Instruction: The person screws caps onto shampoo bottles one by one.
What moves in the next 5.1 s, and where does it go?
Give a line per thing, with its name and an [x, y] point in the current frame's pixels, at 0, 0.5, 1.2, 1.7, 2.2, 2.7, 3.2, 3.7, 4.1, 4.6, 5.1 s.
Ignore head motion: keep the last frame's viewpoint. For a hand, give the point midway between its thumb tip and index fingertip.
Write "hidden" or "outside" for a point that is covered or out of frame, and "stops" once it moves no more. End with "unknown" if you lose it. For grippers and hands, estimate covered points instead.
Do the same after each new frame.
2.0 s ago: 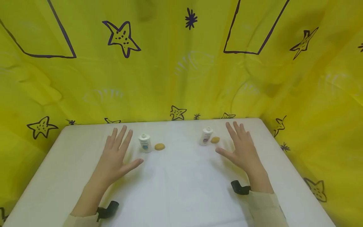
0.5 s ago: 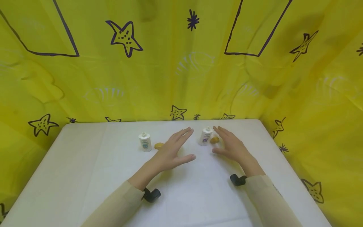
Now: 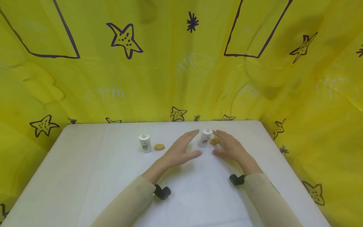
white shampoo bottle with purple label: [205, 138] [205, 138] [206, 137] [206, 137] [200, 141] [186, 149] [180, 152] [179, 157] stops
golden yellow bottle cap: [214, 141] [214, 141] [214, 141] [215, 142] [213, 142] [202, 141] [193, 141] [185, 147] [184, 150] stops
left hand: [203, 141] [205, 135] [209, 134] [210, 135] [204, 139] [191, 147] [184, 151] [185, 155] stops
right hand: [216, 141] [216, 142] [215, 143] [215, 143] [214, 142] [204, 141] [195, 142] [188, 148] [187, 151] stops

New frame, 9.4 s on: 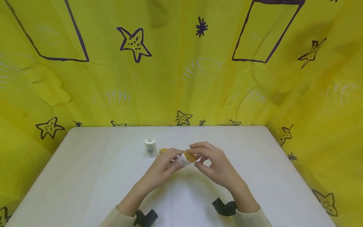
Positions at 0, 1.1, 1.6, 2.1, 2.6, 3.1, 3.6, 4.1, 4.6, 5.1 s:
white shampoo bottle with purple label: [183, 160] [182, 163] [182, 162] [181, 161] [182, 162] [188, 161] [201, 158] [210, 153] [215, 147] [217, 142]
golden yellow bottle cap: [190, 156] [192, 161] [192, 158] [191, 157] [191, 157] [191, 153] [203, 149] [212, 144] [217, 139] [219, 135]
left hand: [187, 160] [191, 165] [191, 162] [189, 162] [189, 162] [194, 159] [206, 154] [212, 149] [218, 144] [219, 138]
right hand: [194, 159] [193, 165] [192, 161] [192, 159] [191, 157] [197, 161] [206, 158] [216, 153] [221, 147] [222, 142]

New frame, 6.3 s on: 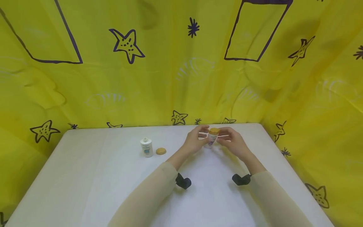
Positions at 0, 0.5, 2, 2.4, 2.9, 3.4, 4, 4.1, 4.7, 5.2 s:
white shampoo bottle with green label: [147, 148] [147, 148] [147, 148] [147, 148] [147, 148] [147, 149] [149, 150] [150, 150] [156, 150] [162, 155]
golden yellow bottle cap: [161, 151] [161, 151] [161, 151] [161, 151] [161, 151] [161, 152] [166, 149] [167, 149] [175, 146] [178, 149]
left hand: [212, 133] [192, 134] [140, 149] [145, 149] [148, 149] [150, 148] [151, 148] [152, 148] [160, 150] [165, 155]
right hand: [221, 135] [220, 133] [160, 149] [159, 151] [162, 154] [162, 152] [167, 148] [168, 147] [178, 145] [180, 149]

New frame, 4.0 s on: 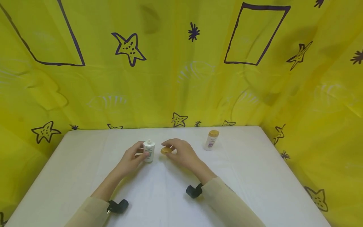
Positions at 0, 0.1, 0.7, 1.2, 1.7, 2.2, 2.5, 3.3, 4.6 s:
white shampoo bottle with green label: [149, 151] [150, 151] [156, 152] [162, 156] [164, 161] stops
golden yellow bottle cap: [166, 150] [167, 150] [175, 148] [178, 150] [176, 153] [174, 155] stops
left hand: [151, 149] [153, 149] [160, 152] [165, 157] [168, 160] stops
right hand: [166, 150] [168, 149] [178, 147] [180, 150] [179, 153] [177, 156] [177, 158] stops

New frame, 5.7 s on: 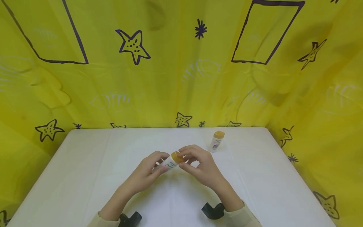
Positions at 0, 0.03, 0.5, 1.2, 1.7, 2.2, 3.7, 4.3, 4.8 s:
golden yellow bottle cap: [177, 157] [177, 156] [178, 158] [179, 160] stops

